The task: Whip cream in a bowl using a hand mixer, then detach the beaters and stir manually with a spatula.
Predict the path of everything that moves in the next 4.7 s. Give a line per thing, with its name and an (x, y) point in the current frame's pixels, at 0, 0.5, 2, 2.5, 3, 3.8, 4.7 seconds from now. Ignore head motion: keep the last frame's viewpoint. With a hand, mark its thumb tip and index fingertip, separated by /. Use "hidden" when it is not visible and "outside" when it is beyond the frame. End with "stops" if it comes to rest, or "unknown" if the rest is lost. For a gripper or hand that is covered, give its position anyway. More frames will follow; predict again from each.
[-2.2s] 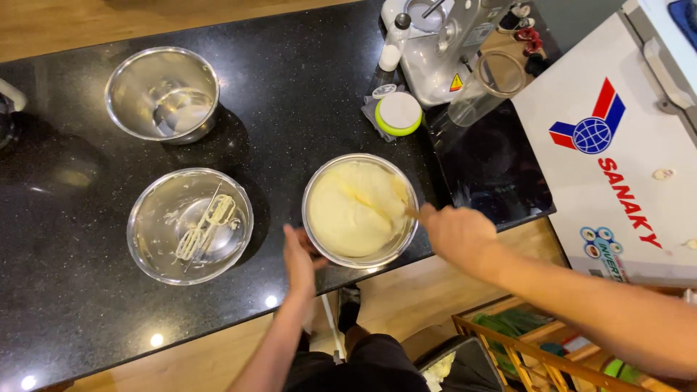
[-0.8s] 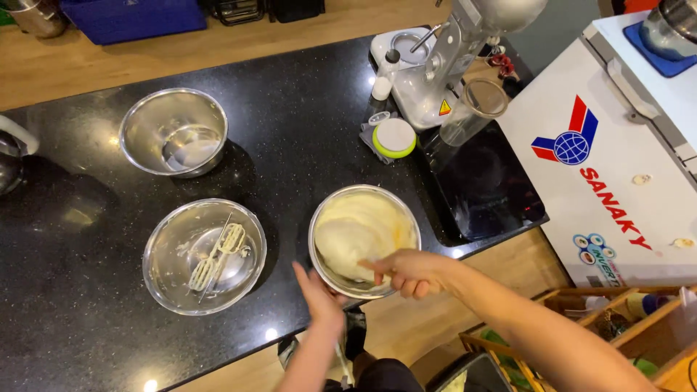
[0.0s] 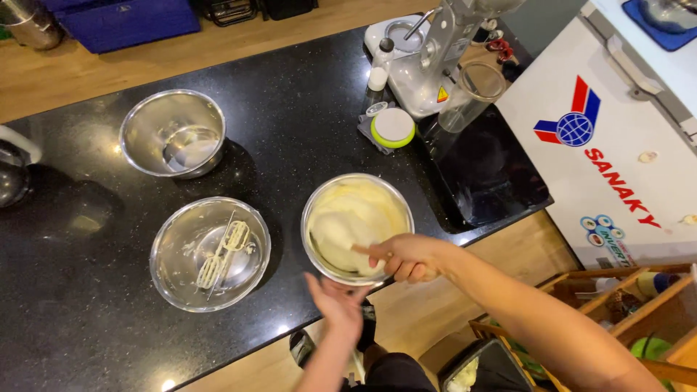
steel bowl of whipped cream: (357, 229) (366, 226) (356, 225) (356, 225) (356, 225) (363, 231) (563, 208)
wooden-handled spatula: (362, 249) (391, 259) (403, 217) (403, 203) (406, 233) (641, 217) (641, 217)
left hand: (309, 277)/(341, 264) (283, 214)/(320, 226) (299, 271)/(319, 278) (309, 294)/(321, 302) (299, 298)/(310, 307) (298, 257)/(324, 260) (457, 206)/(477, 221)
right hand: (370, 249)/(377, 267) (396, 269)/(406, 265) (411, 239)/(437, 244) (408, 240)/(424, 240) (406, 265)/(420, 264) (404, 212)/(415, 205) (592, 197)/(559, 211)

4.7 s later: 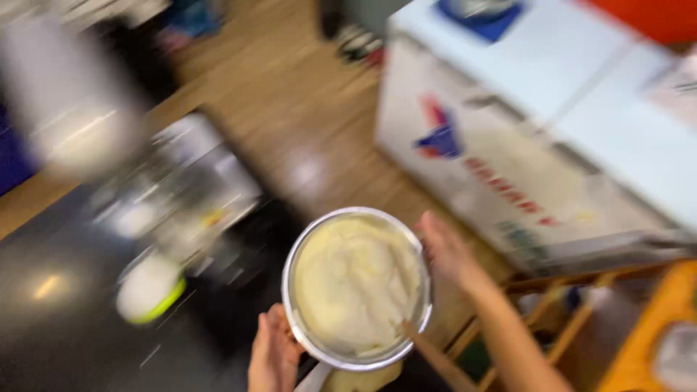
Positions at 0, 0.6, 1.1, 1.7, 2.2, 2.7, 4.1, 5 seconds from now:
steel bowl of whipped cream: (357, 287) (525, 151) (544, 118) stops
plastic wrap dispenser box: hidden (652, 45) (652, 45) (637, 8) outside stops
sheet of clear plastic wrap: hidden hidden hidden hidden (568, 71) (575, 71) (540, 141) (547, 122)
left hand: (259, 315)/(295, 314) (453, 125)/(458, 145) (468, 96)/(456, 119) (498, 28)/(505, 38) (534, 34)/(512, 42) (535, 35)/(532, 42) (471, 140)/(475, 144) (511, 81)/(501, 92)
right hand: (428, 218)/(416, 230) (593, 156)/(565, 177) (612, 167)/(603, 189) (687, 74)/(668, 110) (627, 96)/(622, 123) (632, 104)/(627, 114) (555, 204)/(552, 204) (615, 135)/(598, 138)

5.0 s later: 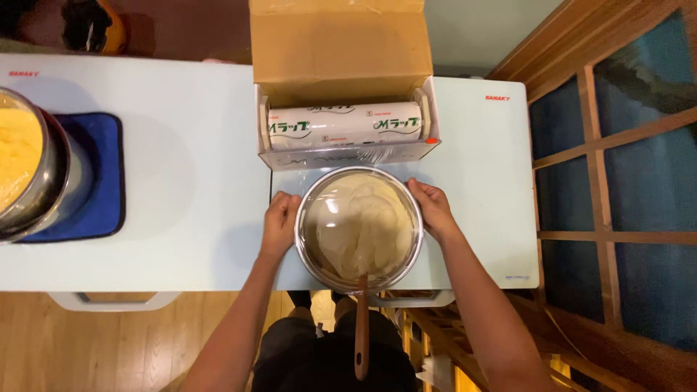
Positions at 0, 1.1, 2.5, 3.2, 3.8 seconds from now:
steel bowl of whipped cream: (358, 229) (358, 229) (350, 244) (349, 260) (358, 243)
plastic wrap dispenser box: (345, 107) (345, 107) (345, 107) (345, 107) (354, 124)
sheet of clear plastic wrap: (357, 212) (342, 223) (353, 237) (357, 251) (360, 240)
left hand: (296, 198)/(296, 209) (220, 183)/(217, 178) (302, 188)/(304, 206) (314, 289)/(294, 266) (313, 271)/(320, 273)
right hand: (415, 180)/(405, 189) (409, 171)/(403, 172) (377, 175)/(379, 189) (407, 225)/(409, 213) (488, 30)/(449, 47)

